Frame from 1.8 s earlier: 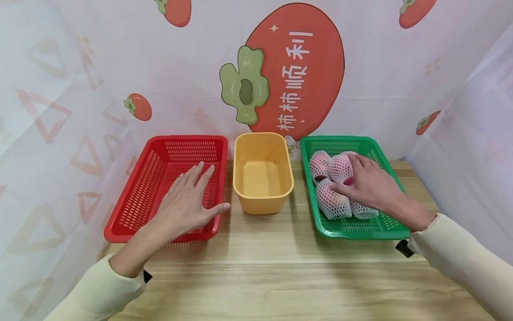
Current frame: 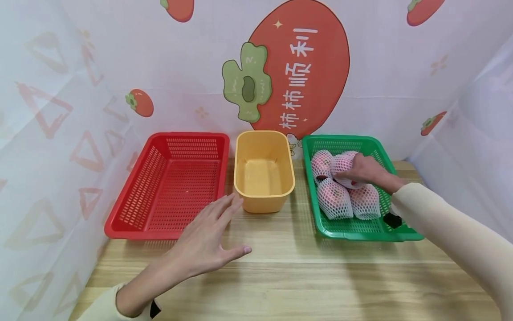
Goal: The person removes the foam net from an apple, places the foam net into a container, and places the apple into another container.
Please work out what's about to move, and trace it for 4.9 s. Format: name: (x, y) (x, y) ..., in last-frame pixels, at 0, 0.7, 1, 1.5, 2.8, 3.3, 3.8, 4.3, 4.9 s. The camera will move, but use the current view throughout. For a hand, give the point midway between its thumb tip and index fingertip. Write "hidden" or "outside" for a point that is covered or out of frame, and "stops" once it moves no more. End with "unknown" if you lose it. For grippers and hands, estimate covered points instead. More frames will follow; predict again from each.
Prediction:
red apple: (346, 169) (348, 165) (343, 172) (327, 191) (295, 250) (290, 256) (285, 257) (279, 260) (272, 263)
white foam net: (345, 169) (347, 164) (341, 171) (326, 191) (293, 250) (288, 256) (283, 257) (277, 261) (273, 264)
left hand: (243, 224) (255, 240) (260, 247) (259, 247) (255, 242) (255, 246) (261, 254) (264, 260) (264, 262)
right hand: (343, 174) (345, 169) (338, 173) (322, 193) (289, 252) (284, 259) (281, 259) (275, 263) (267, 264)

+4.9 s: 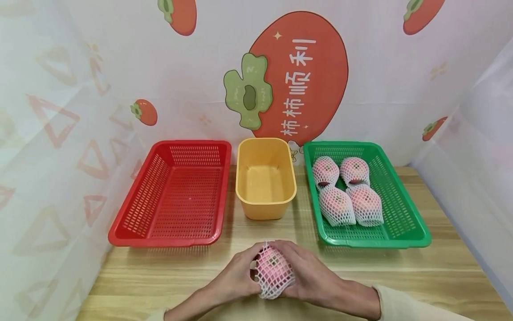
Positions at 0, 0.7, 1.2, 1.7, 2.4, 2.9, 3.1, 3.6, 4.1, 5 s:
red apple: (273, 269) (269, 269) (262, 266) (254, 260) (237, 245) (224, 222) (217, 210) (193, 172) (183, 158) (175, 161)
white foam net: (274, 270) (273, 270) (272, 269) (273, 264) (278, 230) (278, 192) (275, 181) (271, 160) (265, 151) (257, 152)
left hand: (265, 268) (261, 268) (260, 267) (255, 262) (240, 246) (226, 223) (218, 208) (192, 171) (183, 155) (177, 160)
right hand: (268, 270) (270, 270) (272, 265) (280, 261) (286, 230) (284, 193) (281, 181) (274, 159) (268, 149) (259, 149)

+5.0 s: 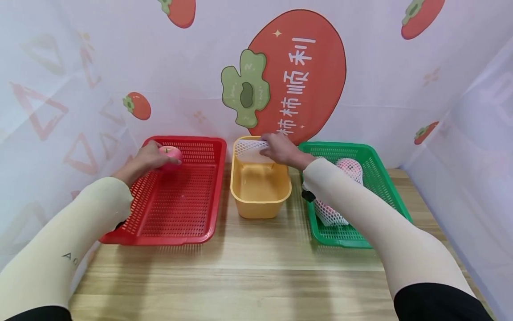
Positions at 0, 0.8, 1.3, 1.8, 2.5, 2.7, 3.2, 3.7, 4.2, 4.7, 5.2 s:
red apple: (169, 158) (176, 163) stops
white foam net: (253, 151) (258, 170) stops
red apple: (327, 212) (327, 212) (327, 212) (327, 212) (327, 212) (327, 212) (334, 203) (329, 200) (327, 200) (323, 199) (330, 197)
white foam net: (329, 215) (329, 215) (329, 215) (329, 215) (329, 215) (329, 215) (334, 205) (329, 202) (325, 202) (322, 201) (329, 198)
left hand: (170, 157) (168, 157) (167, 161) (168, 163) (166, 159) (165, 153) (165, 152) (173, 155) (181, 163) (182, 167) (186, 173)
right hand: (255, 147) (281, 142) (305, 161) (323, 183) (329, 202) (330, 206) (327, 211) (321, 202) (318, 202) (320, 203) (329, 200)

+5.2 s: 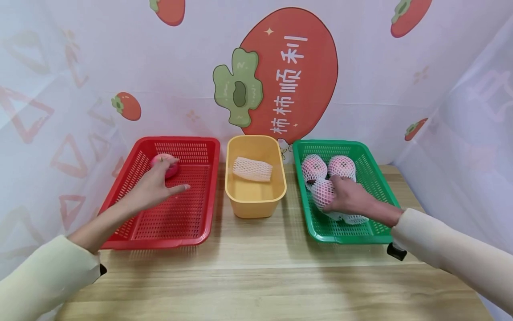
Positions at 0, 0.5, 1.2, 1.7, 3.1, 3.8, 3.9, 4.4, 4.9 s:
red apple: (326, 194) (329, 191) (317, 207) (302, 224) (284, 254) (280, 262) (279, 262) (277, 265) (274, 266)
white foam net: (325, 195) (327, 191) (315, 207) (301, 224) (282, 254) (278, 262) (278, 262) (275, 265) (272, 267)
left hand: (178, 174) (187, 181) (202, 199) (221, 217) (248, 249) (247, 259) (248, 261) (255, 263) (256, 266)
right hand: (324, 198) (325, 191) (311, 209) (296, 226) (280, 255) (275, 263) (275, 263) (273, 266) (270, 267)

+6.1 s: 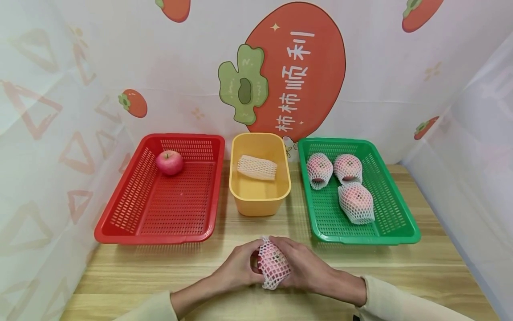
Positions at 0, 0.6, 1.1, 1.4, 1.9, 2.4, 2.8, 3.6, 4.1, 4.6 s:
red apple: (273, 264) (270, 263) (266, 262) (264, 261) (261, 259) (261, 258) (259, 256) (221, 205) (199, 169) (196, 152)
white foam net: (273, 264) (274, 264) (274, 263) (275, 262) (282, 258) (288, 242) (290, 213) (270, 173) (262, 164) (257, 154)
left hand: (266, 266) (266, 266) (265, 264) (265, 261) (266, 260) (265, 258) (263, 257) (224, 202) (202, 165) (196, 150)
right hand: (267, 262) (265, 262) (269, 260) (274, 258) (283, 251) (292, 235) (292, 210) (270, 170) (263, 161) (258, 153)

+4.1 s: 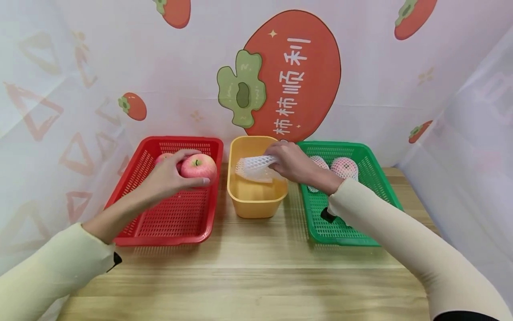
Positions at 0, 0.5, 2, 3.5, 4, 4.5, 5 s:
red apple: (198, 170) (194, 154) (199, 166) stops
white foam net: (260, 166) (255, 157) (261, 159) stops
left hand: (201, 166) (195, 152) (198, 161) (199, 150) (202, 143) (206, 150) (219, 162)
right hand: (261, 163) (255, 155) (263, 140) (272, 140) (289, 147) (315, 156) (338, 172)

